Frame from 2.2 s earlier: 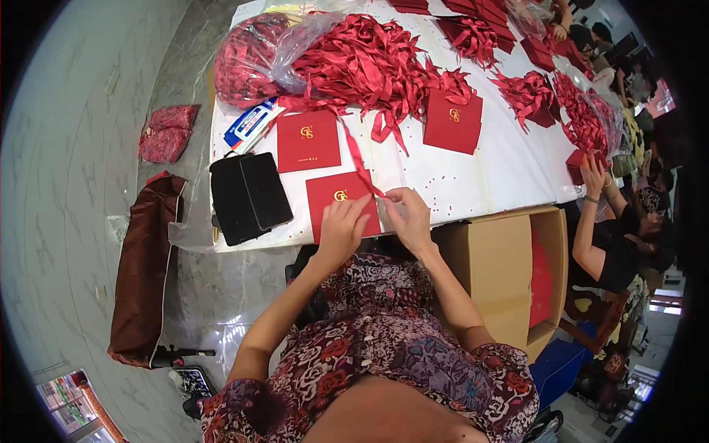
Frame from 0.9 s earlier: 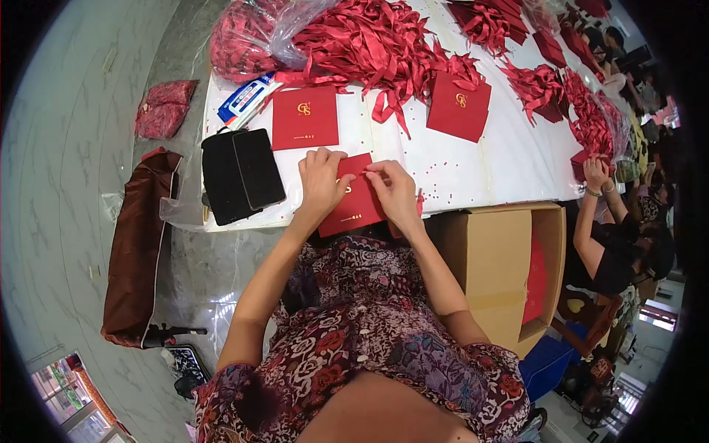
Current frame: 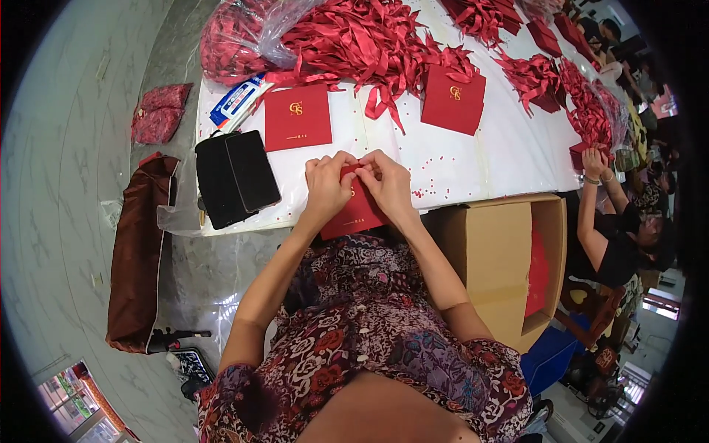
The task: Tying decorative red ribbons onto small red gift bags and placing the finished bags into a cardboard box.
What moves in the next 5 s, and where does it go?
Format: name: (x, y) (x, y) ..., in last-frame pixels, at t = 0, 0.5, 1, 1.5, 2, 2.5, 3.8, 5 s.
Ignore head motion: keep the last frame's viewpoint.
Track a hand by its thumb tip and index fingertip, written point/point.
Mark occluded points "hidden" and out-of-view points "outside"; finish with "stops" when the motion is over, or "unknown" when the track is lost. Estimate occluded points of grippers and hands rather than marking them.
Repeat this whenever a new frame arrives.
small red gift bag with gold logo: (351, 200) (341, 198) (348, 203) (340, 194) (337, 194) (337, 194) (350, 199) (356, 197)
red satin ribbon: (366, 172) (374, 202) (370, 181) (367, 173) (347, 166) (353, 161) (336, 177) (356, 199)
left hand: (351, 173)/(350, 161) (359, 182)/(365, 177) (365, 181)/(358, 172) (350, 166)/(342, 157) (346, 155)/(358, 165) (356, 178)/(356, 172) (326, 177)/(330, 172) (348, 170)/(349, 162)
right hand: (357, 171)/(364, 165) (368, 175)/(372, 182) (385, 137)/(388, 140) (393, 183)/(397, 182) (356, 204)/(351, 202) (355, 156)/(350, 156) (337, 175)/(345, 177) (346, 160)/(346, 164)

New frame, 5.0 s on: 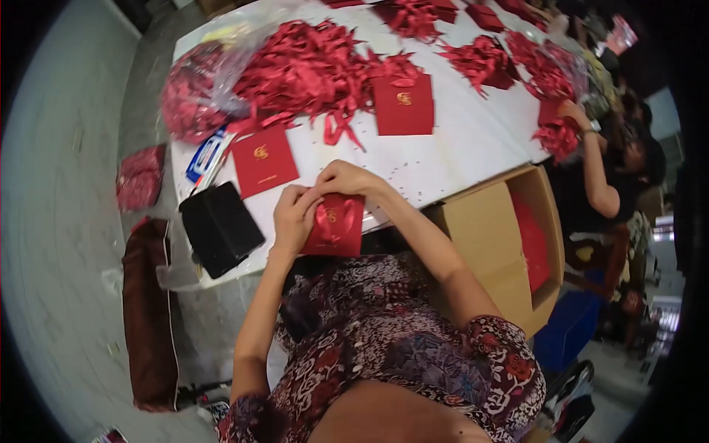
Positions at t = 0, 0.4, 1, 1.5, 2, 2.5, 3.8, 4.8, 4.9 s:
small red gift bag with gold logo: (332, 224) (326, 228) (329, 228) (327, 232) (324, 236) (308, 214) (326, 220) stops
red satin ribbon: (332, 225) (320, 214) (318, 217) (317, 221) (312, 226) (318, 204) (287, 176) stops
left hand: (318, 200)/(317, 193) (305, 202)/(299, 201) (310, 180)/(304, 178) (314, 180)/(311, 180) (306, 191)/(303, 186) (308, 226)/(299, 216) (334, 185)/(337, 186) (331, 202)/(325, 184) (330, 202)/(325, 188)
right hand: (316, 191)/(318, 195) (318, 166)/(322, 170) (322, 169)/(331, 167) (318, 175)/(315, 174) (324, 179)/(327, 176) (336, 156)/(334, 157) (341, 193)/(341, 187) (345, 194)/(346, 191) (343, 194)/(347, 193)

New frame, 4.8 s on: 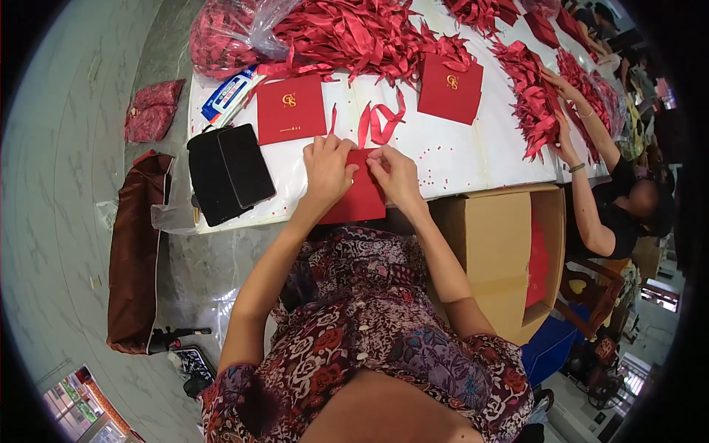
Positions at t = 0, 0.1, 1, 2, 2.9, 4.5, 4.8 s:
small red gift bag with gold logo: (350, 188) (349, 188) (337, 183) (344, 180) (336, 177) (344, 183) (355, 185)
red satin ribbon: (363, 130) (362, 130) (384, 168) (372, 162) (344, 160) (345, 147) (343, 158)
left hand: (353, 167)/(352, 146) (353, 166)/(351, 150) (355, 164)/(362, 157) (354, 148)/(345, 142) (343, 167)/(358, 163) (321, 160)/(320, 151) (320, 164)/(321, 158)
right hand: (371, 161)/(373, 158) (369, 161)/(374, 160) (368, 156)/(367, 160) (387, 184)/(393, 176) (358, 193)/(353, 186) (330, 162)/(339, 162) (327, 162)/(335, 158)

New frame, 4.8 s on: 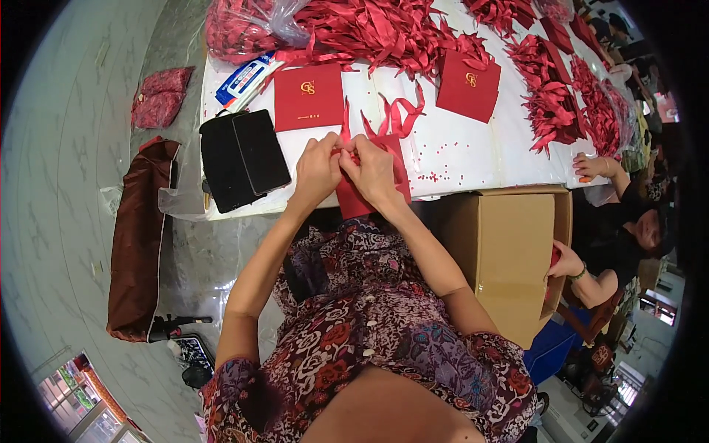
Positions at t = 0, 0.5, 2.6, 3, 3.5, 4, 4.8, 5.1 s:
small red gift bag with gold logo: (369, 177) (373, 176) (361, 191) (362, 179) (373, 188) (367, 140) (472, 93) (474, 95)
small red gift bag with gold logo: (309, 96) (309, 96) (309, 96) (309, 96) (309, 96) (309, 96) (306, 97) (327, 119)
red satin ribbon: (346, 120) (346, 120) (346, 120) (346, 120) (397, 127) (399, 89) hidden hidden
red satin ribbon: (359, 150) (353, 153) (365, 176) (365, 169) (392, 144) (367, 106) hidden hidden
left hand: (336, 154)/(337, 148) (339, 158)/(343, 151) (359, 136)/(356, 133) (350, 139)/(343, 126) (365, 193)/(360, 165) (359, 144)/(346, 121) (323, 128)/(318, 108) (343, 156)/(341, 131)
right hand: (344, 153)/(352, 149) (347, 159)/(352, 155) (368, 134)/(371, 136) (376, 128)/(375, 128) (393, 102)/(393, 103) (394, 155)/(401, 137) (481, 109)/(490, 104) (420, 116)/(423, 112)

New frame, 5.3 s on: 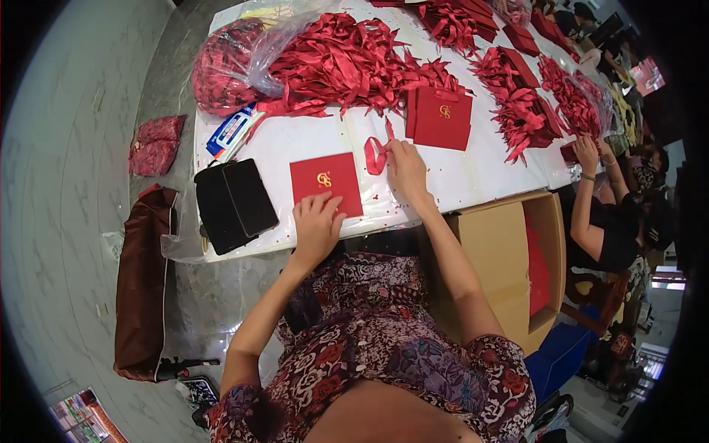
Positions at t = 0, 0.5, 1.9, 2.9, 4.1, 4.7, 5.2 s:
small red gift bag with gold logo: (326, 187) (328, 194) (341, 210) (330, 212) (338, 209) (338, 214) (340, 215)
red satin ribbon: (378, 152) (374, 158) (355, 176) (373, 213) (346, 185) (332, 175) (334, 173)
left hand: (341, 214)/(338, 195) (356, 179)/(360, 186) (338, 187)/(338, 172) (347, 196)/(347, 187) (325, 190)/(313, 172) (311, 198)/(311, 186) (317, 192)/(316, 187)
right hand: (389, 154)/(390, 149) (363, 182)/(363, 179) (349, 180)/(355, 177) (343, 175)/(346, 183) (369, 154)/(375, 154) (326, 195)/(330, 190) (321, 194)/(329, 189)

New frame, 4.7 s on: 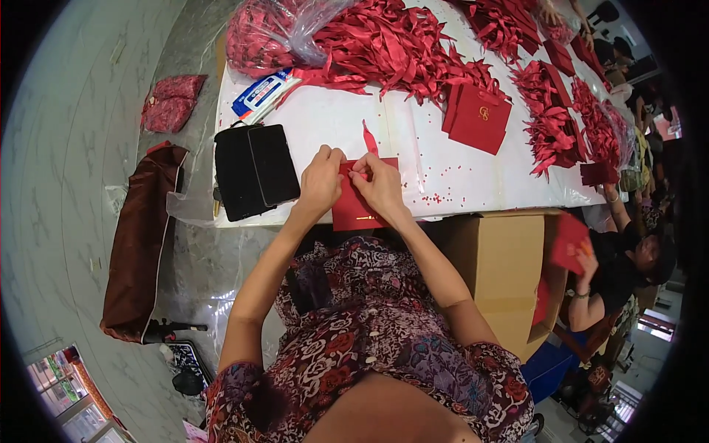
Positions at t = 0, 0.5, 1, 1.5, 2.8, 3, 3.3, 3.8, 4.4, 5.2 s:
small red gift bag with gold logo: (364, 195) (367, 197) (368, 202) (367, 202) (366, 201) (369, 202) (364, 205) (354, 182) (349, 185) (358, 190)
red satin ribbon: (369, 155) (371, 152) (377, 190) (376, 190) (372, 181) (375, 181) (371, 183) (376, 158) (363, 132) (363, 132)
left hand: (338, 175)/(340, 162) (345, 169)/(345, 164) (356, 173)/(352, 165) (356, 174)/(354, 167) (364, 146)/(360, 145) (367, 149)/(362, 148) (352, 160)/(346, 147) (355, 197)/(351, 183) (350, 210)/(363, 172) (362, 169)/(366, 151)
right hand: (354, 174)/(359, 169) (350, 172)/(359, 168) (364, 163)/(365, 160) (358, 164)/(354, 167) (369, 140)/(369, 144) (369, 144)/(369, 147) (375, 145)/(381, 141) (389, 120)/(391, 125) (384, 100)/(382, 93) (385, 196)/(387, 191)

